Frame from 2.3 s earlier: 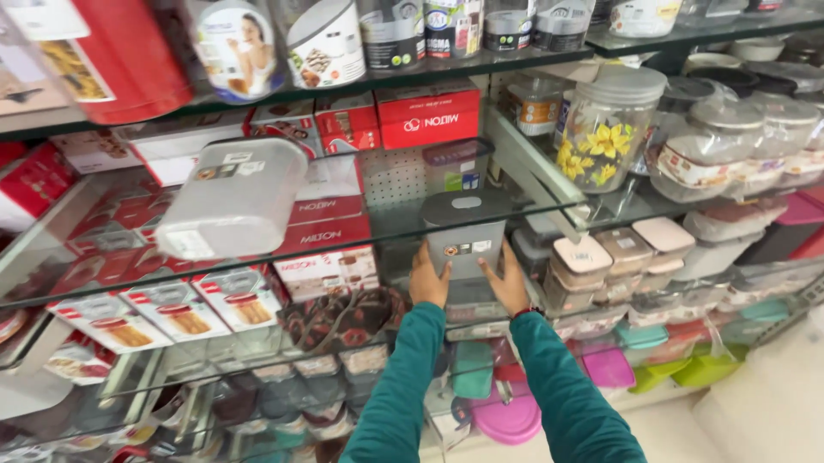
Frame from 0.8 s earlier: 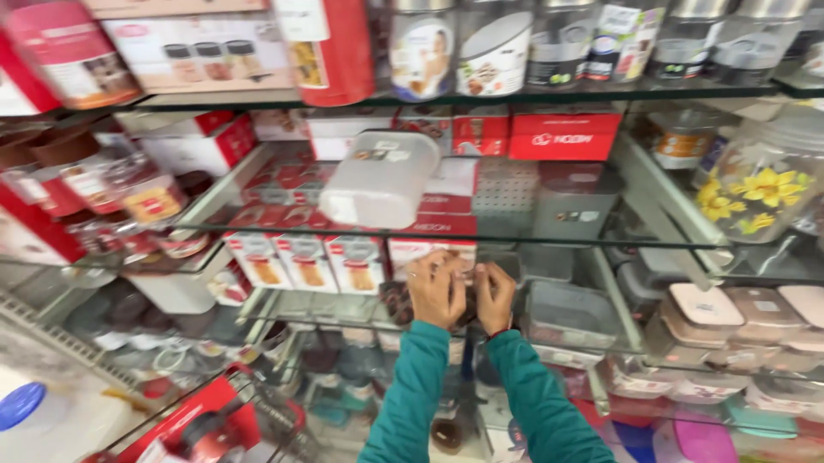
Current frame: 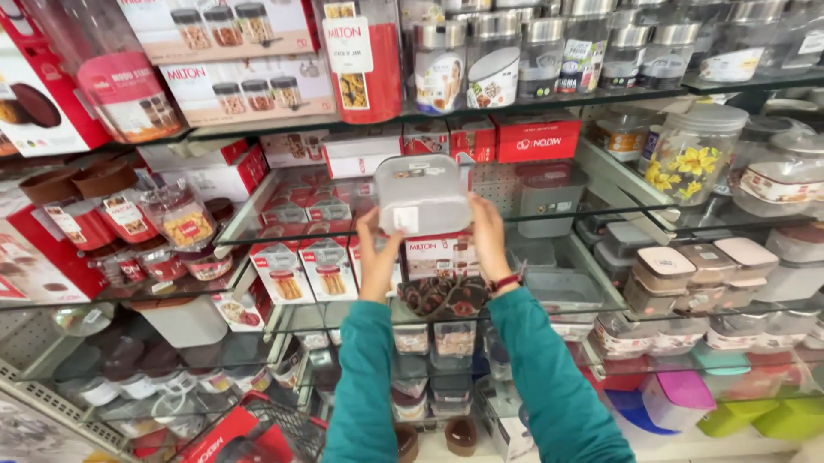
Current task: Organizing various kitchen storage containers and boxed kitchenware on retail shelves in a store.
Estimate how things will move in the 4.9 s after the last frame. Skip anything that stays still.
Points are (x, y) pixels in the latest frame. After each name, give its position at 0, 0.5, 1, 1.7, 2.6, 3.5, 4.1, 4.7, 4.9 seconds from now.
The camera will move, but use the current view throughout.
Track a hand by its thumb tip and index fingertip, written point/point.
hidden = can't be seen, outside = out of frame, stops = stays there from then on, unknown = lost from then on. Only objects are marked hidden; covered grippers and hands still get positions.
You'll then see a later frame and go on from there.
clear plastic container with grey lid: (422, 195) (480, 277) (560, 259) (561, 215) (567, 182) stops
red and pink Milton jar set box: (536, 136) (536, 136) (536, 136) (536, 136) (547, 136) (576, 159) (628, 259) (606, 263) (597, 237)
left hand: (402, 231)/(380, 209) (480, 307)/(451, 274) (550, 278)/(523, 245) (550, 236)/(531, 217) (536, 138)/(495, 142) (548, 145)/(519, 156) (595, 285)/(564, 258) (607, 270)/(557, 242) (592, 230)/(551, 217)
right hand: (473, 199)/(467, 194) (520, 290)/(529, 266) (571, 276)/(597, 251) (569, 246)/(591, 224) (580, 129)/(598, 115) (629, 146)/(635, 156) (703, 307)/(703, 272) (656, 258)/(652, 256) (637, 245)/(639, 237)

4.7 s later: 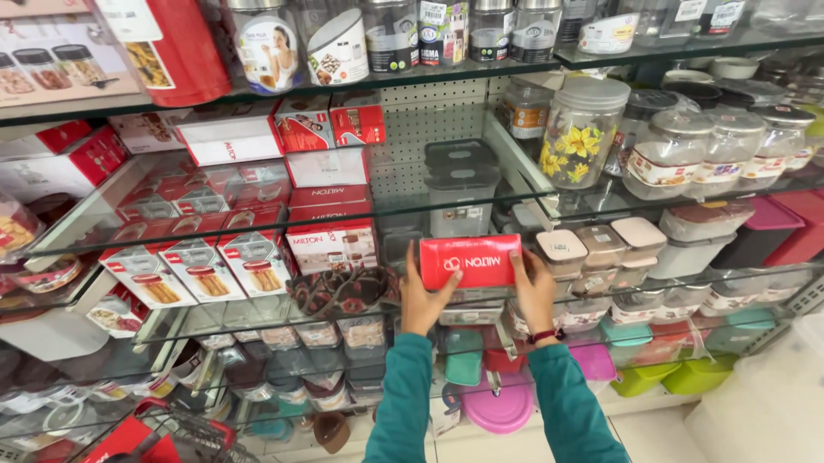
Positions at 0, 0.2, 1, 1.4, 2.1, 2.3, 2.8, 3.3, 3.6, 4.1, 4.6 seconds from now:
red and pink Milton jar set box: (470, 262) (466, 233) (457, 214) stops
small red and white Cello box: (357, 121) (357, 121) (357, 121) (345, 118) (361, 127) (362, 126) (413, 180) (460, 289) (415, 280) (375, 249) (385, 196)
dark patterned cloth: (342, 292) (342, 292) (342, 292) (342, 292) (342, 292) (342, 292) (342, 292) (342, 292) (342, 292) (342, 292) (320, 279)
left hand: (458, 274)/(415, 244) (451, 229)/(416, 215) (396, 215)/(395, 210) (330, 137)/(311, 108) (347, 143)/(342, 117) (361, 152)/(356, 113) (394, 209)/(374, 190) (467, 321)/(420, 271) (437, 316)/(399, 265) (365, 258)/(361, 241) (329, 282)/(326, 266)
right hand: (516, 256)/(518, 251) (503, 241)/(511, 230) (439, 206)/(446, 204) (352, 130)/(372, 96) (376, 133)/(377, 127) (402, 112)/(400, 134) (415, 226)/(459, 186) (508, 319)/(488, 292) (458, 310)/(435, 312) (387, 301)/(379, 271) (385, 242)/(386, 209)

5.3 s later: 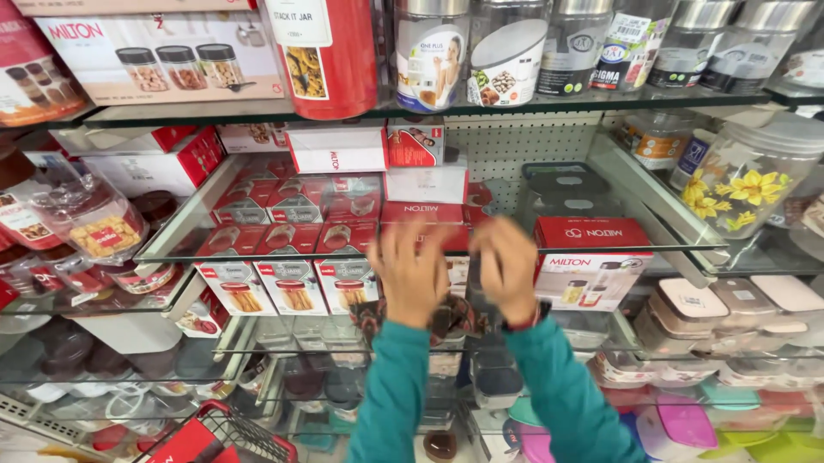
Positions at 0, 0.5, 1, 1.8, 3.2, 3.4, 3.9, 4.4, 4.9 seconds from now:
small red and white Cello box: (415, 144) (433, 142) (467, 180) (547, 344) (513, 205) (506, 199) (496, 189) (482, 171) (482, 171)
left hand: (437, 250)/(446, 227) (424, 155)/(419, 119) (485, 236)/(473, 161) (584, 412)/(504, 373) (529, 245)/(489, 217) (504, 223)/(490, 193) (491, 223)/(488, 205) (448, 267)/(446, 262) (325, 165)/(293, 157)
right hand: (486, 240)/(479, 246) (453, 171)/(464, 141) (504, 229)/(507, 202) (571, 388)/(589, 337) (515, 266)/(528, 233) (514, 244)/(532, 214) (504, 223)/(518, 202) (452, 264)/(447, 261) (394, 161)/(395, 150)

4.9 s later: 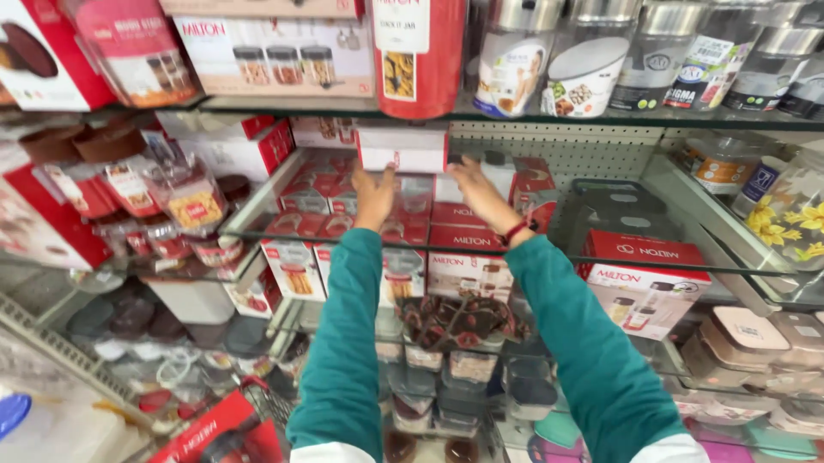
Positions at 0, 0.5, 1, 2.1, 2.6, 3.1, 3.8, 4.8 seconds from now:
red and white Milton box with bottle pictures: (402, 149) (419, 166) (586, 228) (649, 306) stops
slim red and white Milton box: (324, 132) (324, 132) (324, 132) (324, 132) (324, 132) (324, 132) (351, 165) (380, 171)
left hand: (392, 168)/(363, 159) (363, 141)/(372, 157) (509, 268)/(496, 219) (624, 343)/(590, 287) (617, 352)/(576, 307) (427, 236)/(416, 208) (340, 157)/(322, 150) (352, 155)/(340, 162)
right hand: (458, 167)/(457, 158) (461, 153)/(467, 148) (650, 287)/(660, 265) (659, 347)/(694, 322) (679, 367)/(733, 354) (500, 232)/(513, 204) (367, 177)/(368, 171) (405, 173)/(438, 163)

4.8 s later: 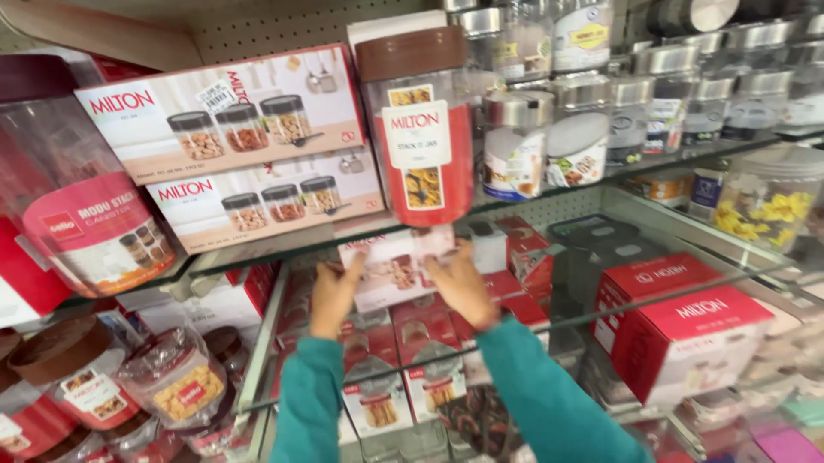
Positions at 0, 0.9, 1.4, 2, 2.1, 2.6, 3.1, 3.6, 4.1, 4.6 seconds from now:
red and white Milton box with bottle pictures: (689, 340) (689, 340) (689, 340) (689, 340) (689, 340) (702, 323) (693, 318) (652, 339) stops
slim red and white Milton box: (397, 265) (650, 390) (610, 349) (590, 319) (593, 318) (593, 304) (592, 304) (574, 330) stops
left hand: (361, 256)/(344, 266) (595, 368)/(570, 350) (610, 373)/(574, 342) (600, 365)/(572, 331) (602, 360)/(576, 327) (604, 344)/(578, 315) (608, 359)/(581, 330) (549, 441)/(548, 419) outside outside
right hand: (427, 260)/(454, 241) outside/(721, 394) (602, 414)/(662, 383) (615, 373)/(639, 350) (627, 373)/(644, 350) (683, 351)/(764, 331) (690, 351)/(782, 334) (611, 412)/(622, 395) outside outside

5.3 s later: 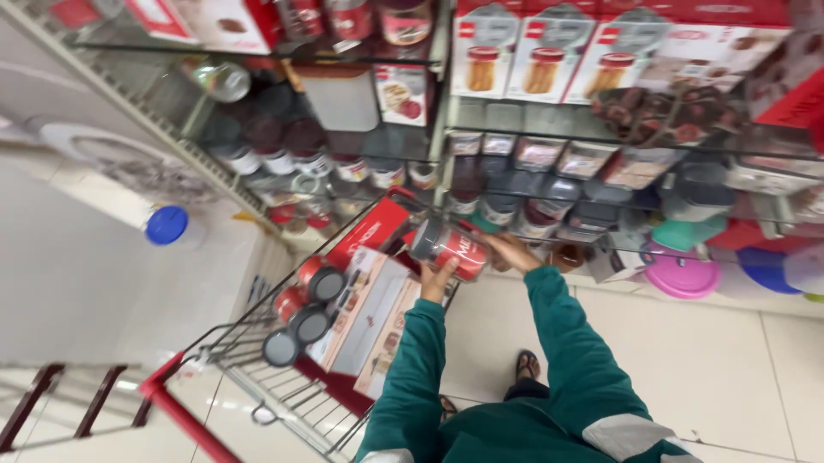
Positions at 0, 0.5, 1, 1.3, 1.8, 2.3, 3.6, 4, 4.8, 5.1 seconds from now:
Milton jar with grey lid and red label: (449, 248) (528, 201) (525, 206) (507, 219) (486, 220) (469, 238) (451, 205) (527, 178) outside outside
dark patterned cloth: (669, 117) (675, 120) (511, 163) (500, 158) (489, 181) (483, 194) (506, 238) (730, 81) (668, 109) (668, 109)
left hand: (455, 259)/(434, 239) (542, 230)/(504, 183) (534, 233)/(501, 181) (527, 235)/(485, 201) (457, 207)/(464, 194) (442, 224)/(430, 212) (489, 208)/(412, 213) (561, 191)/(472, 178) outside outside
right hand: (483, 234)/(475, 235) (631, 138)/(674, 109) (526, 179)/(539, 173) (509, 187)/(523, 180) (508, 192)/(511, 158) (499, 212)/(505, 184) (532, 210)/(517, 219) (716, 94)/(755, 57) outside outside

